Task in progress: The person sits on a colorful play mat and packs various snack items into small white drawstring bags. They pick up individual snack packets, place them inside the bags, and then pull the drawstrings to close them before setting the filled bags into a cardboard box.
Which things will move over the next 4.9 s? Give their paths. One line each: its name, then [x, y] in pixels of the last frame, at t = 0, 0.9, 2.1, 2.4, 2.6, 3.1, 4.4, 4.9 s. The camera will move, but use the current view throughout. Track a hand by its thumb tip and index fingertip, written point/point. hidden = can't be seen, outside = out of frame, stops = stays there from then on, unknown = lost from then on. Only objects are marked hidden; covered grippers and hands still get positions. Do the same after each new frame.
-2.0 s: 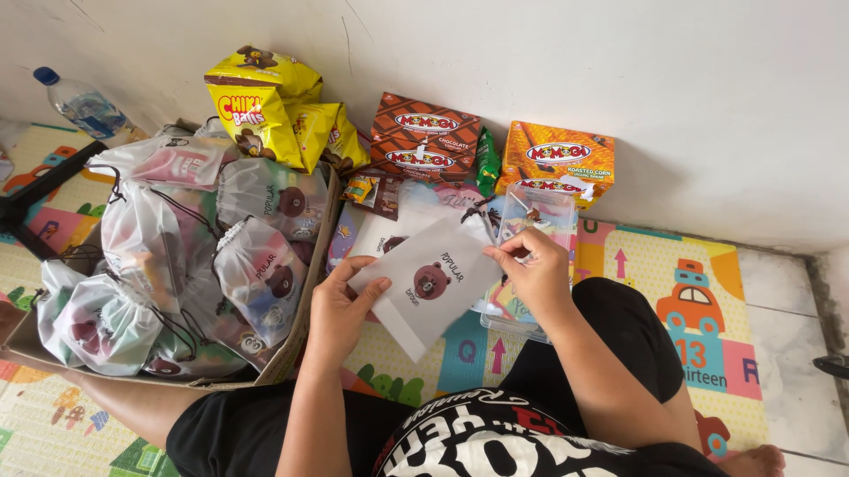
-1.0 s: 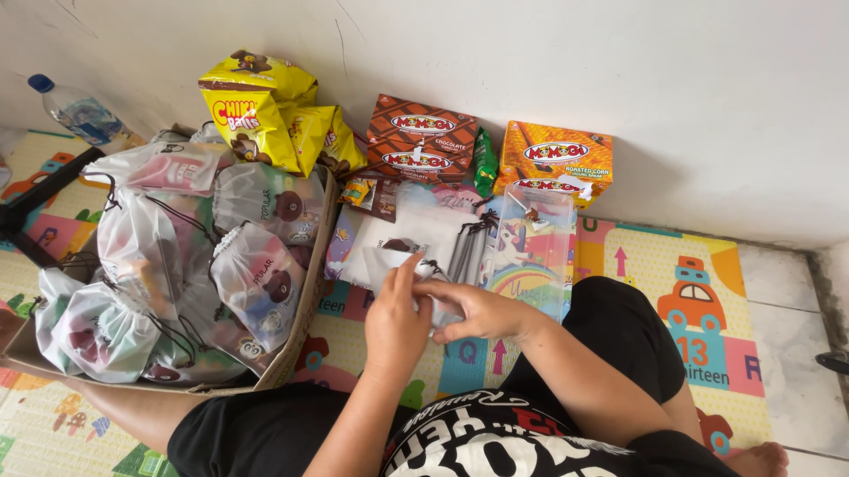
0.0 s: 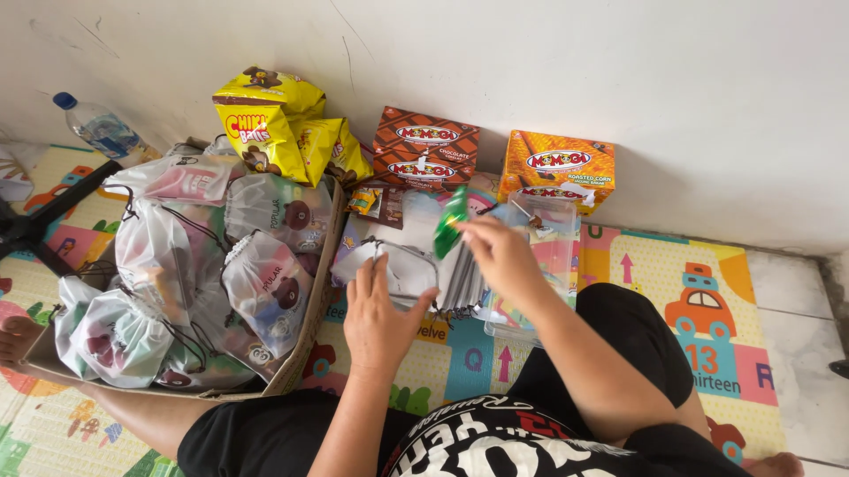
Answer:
white drawstring bag with bear print: [391, 276] [400, 310] [408, 283] [393, 266] [396, 253] [356, 244] [423, 269] [430, 282]
green Garuda Rosta snack packet: [451, 221] [404, 271] [475, 235] [474, 250] [464, 255] [442, 260] [419, 276] [414, 294]
orange Momogi snack box: [560, 168] [523, 164] stops
left hand: [435, 293]/[386, 262] [409, 287]/[390, 272] [377, 282]/[380, 252] [419, 270]/[371, 240] [433, 274]/[393, 242] [402, 271]/[396, 233] [367, 259]/[384, 257] [423, 306]/[410, 298]
right hand: [468, 238]/[455, 229] [566, 174]/[603, 164] [492, 236]/[492, 228] [488, 257]/[483, 232] [479, 266]/[487, 240] [447, 270]/[460, 247] [442, 283]/[441, 252] [439, 293]/[439, 283]

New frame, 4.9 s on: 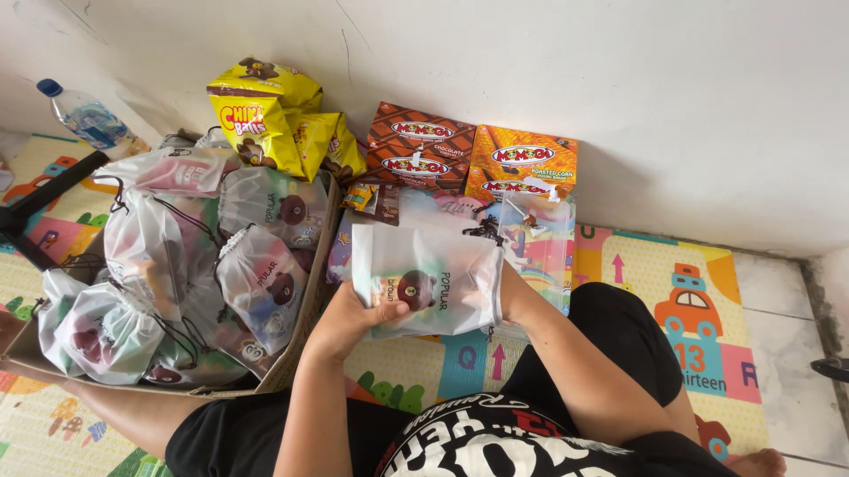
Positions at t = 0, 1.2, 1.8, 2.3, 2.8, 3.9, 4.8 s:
white drawstring bag with bear print: [424, 278] [273, 279] [306, 274] [329, 269] [366, 268] [402, 271] [399, 264]
green Garuda Rosta snack packet: [409, 289] [271, 304] [299, 295] [323, 289] [364, 282] hidden hidden
brown Hello Panda snack packet: hidden hidden [454, 209] [477, 214] [476, 240] [425, 264] [397, 257]
small orange snack packet: [361, 197] [358, 190] [425, 195] [431, 195] stops
left hand: [417, 302]/[404, 294] [260, 314]/[253, 291] [292, 302]/[287, 280] [315, 295]/[308, 274] [353, 294]/[347, 274] [370, 265]/[378, 275] [410, 302]/[391, 266]
right hand: [433, 289]/[434, 279] [378, 216]/[354, 205] [480, 211]/[476, 187] [473, 222]/[479, 190] [484, 247]/[493, 208] [454, 259]/[458, 257] [429, 278]/[441, 257]

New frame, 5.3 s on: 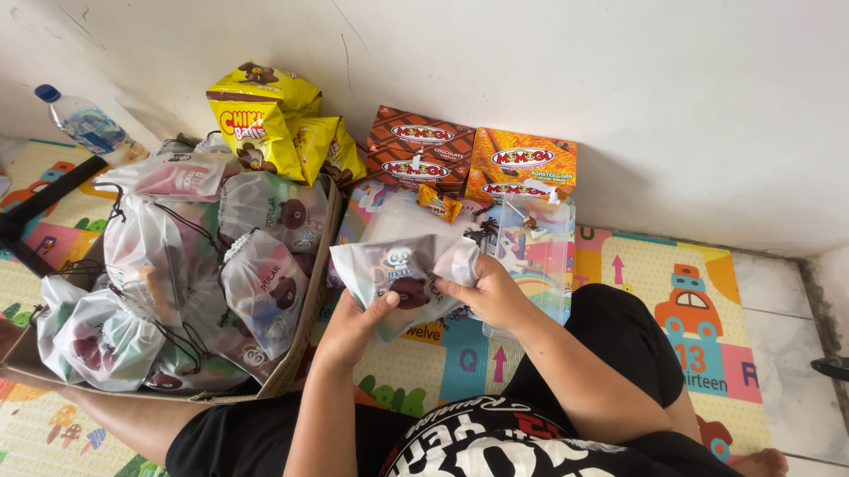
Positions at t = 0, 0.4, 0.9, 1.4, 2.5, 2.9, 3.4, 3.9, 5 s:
white drawstring bag with bear print: [405, 276] [405, 285] [407, 286] [338, 281] [382, 277] [379, 280] [402, 287] [405, 297] [416, 299]
small orange snack packet: [439, 203] [439, 203] [439, 203] [439, 203] [472, 243] [459, 265] [439, 253] [428, 264] [431, 269]
left hand: [408, 291]/[401, 271] [409, 297]/[403, 279] [405, 295]/[396, 285] [307, 280]/[301, 272] [349, 278]/[354, 276] [350, 276]/[357, 273] [378, 291]/[378, 286] [392, 310]/[380, 293] [404, 322]/[397, 303]
right hand: [440, 283]/[437, 270] [433, 294]/[417, 258] [436, 304]/[416, 258] [452, 204]/[452, 187] [485, 256]/[485, 254] [467, 280]/[467, 289] [454, 280]/[445, 281] [459, 300]/[449, 287] [455, 282]/[470, 278]

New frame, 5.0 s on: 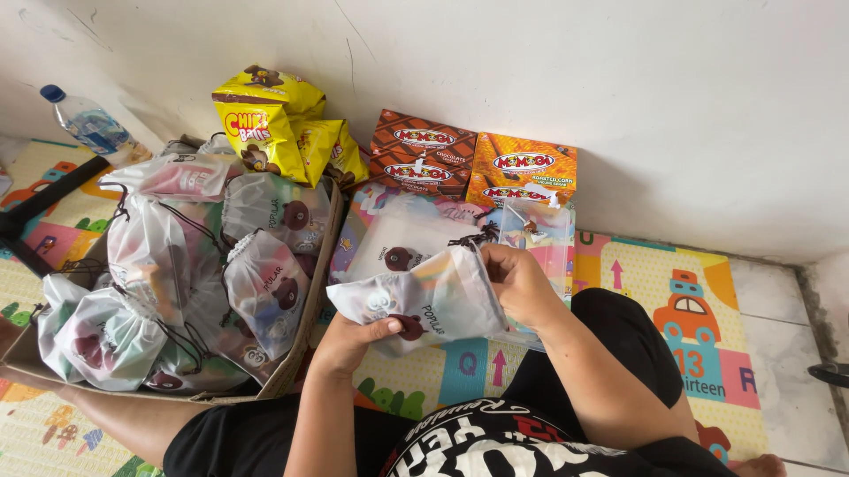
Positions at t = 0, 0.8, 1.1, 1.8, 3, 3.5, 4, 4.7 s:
white drawstring bag with bear print: [418, 301] [429, 305] [427, 305] [434, 290] [408, 287] [412, 271] [428, 256] [453, 278]
small orange snack packet: [432, 270] [429, 274] [428, 274] [427, 251] hidden hidden hidden hidden
small brown lollipop with white stick: [528, 227] [528, 227] [528, 227] [528, 227] [524, 237] [458, 267] hidden hidden
left hand: [406, 323]/[399, 304] [384, 297]/[396, 299] [385, 289]/[394, 262] [405, 317]/[392, 263] [384, 307]/[380, 272] [399, 297]/[395, 271] [407, 281]/[413, 278] [438, 280]/[429, 260]
right hand: [457, 284]/[472, 280] [443, 293]/[450, 278] [444, 286]/[450, 278] [466, 285]/[469, 281] [521, 245]/[515, 240] [467, 275]/[456, 261] [464, 269]/[465, 243] [492, 241]/[487, 241]

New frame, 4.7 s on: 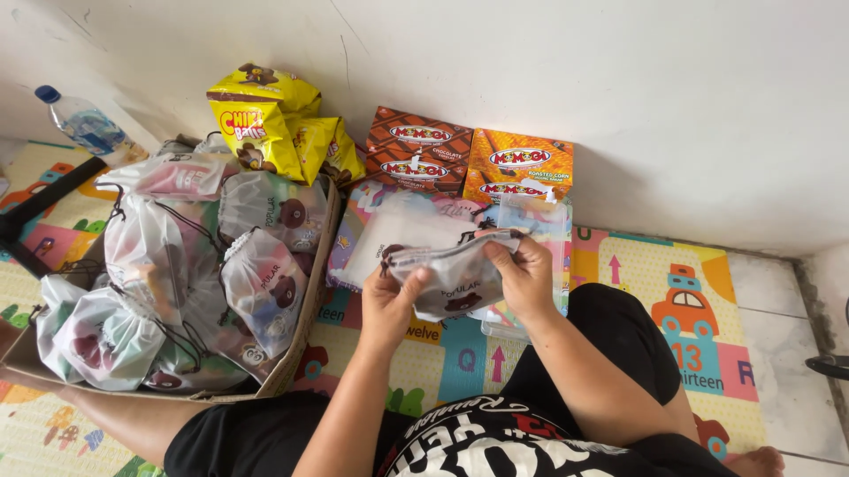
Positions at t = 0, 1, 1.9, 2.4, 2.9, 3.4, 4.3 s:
white drawstring bag with bear print: [448, 276] [469, 254] [441, 299] [442, 342] [402, 331] [373, 345] [160, 242]
left hand: [433, 278]/[425, 258] [349, 250]/[368, 248] [445, 316]/[414, 275] [440, 357]/[423, 315] [410, 370]/[386, 321] [371, 389]/[349, 347] [201, 270]/[113, 274]
right hand: [486, 238]/[482, 239] [542, 215]/[522, 215] [440, 277]/[455, 257] [410, 294]/[445, 293] [405, 304]/[427, 304] [429, 289]/[424, 292] [483, 255]/[475, 255]

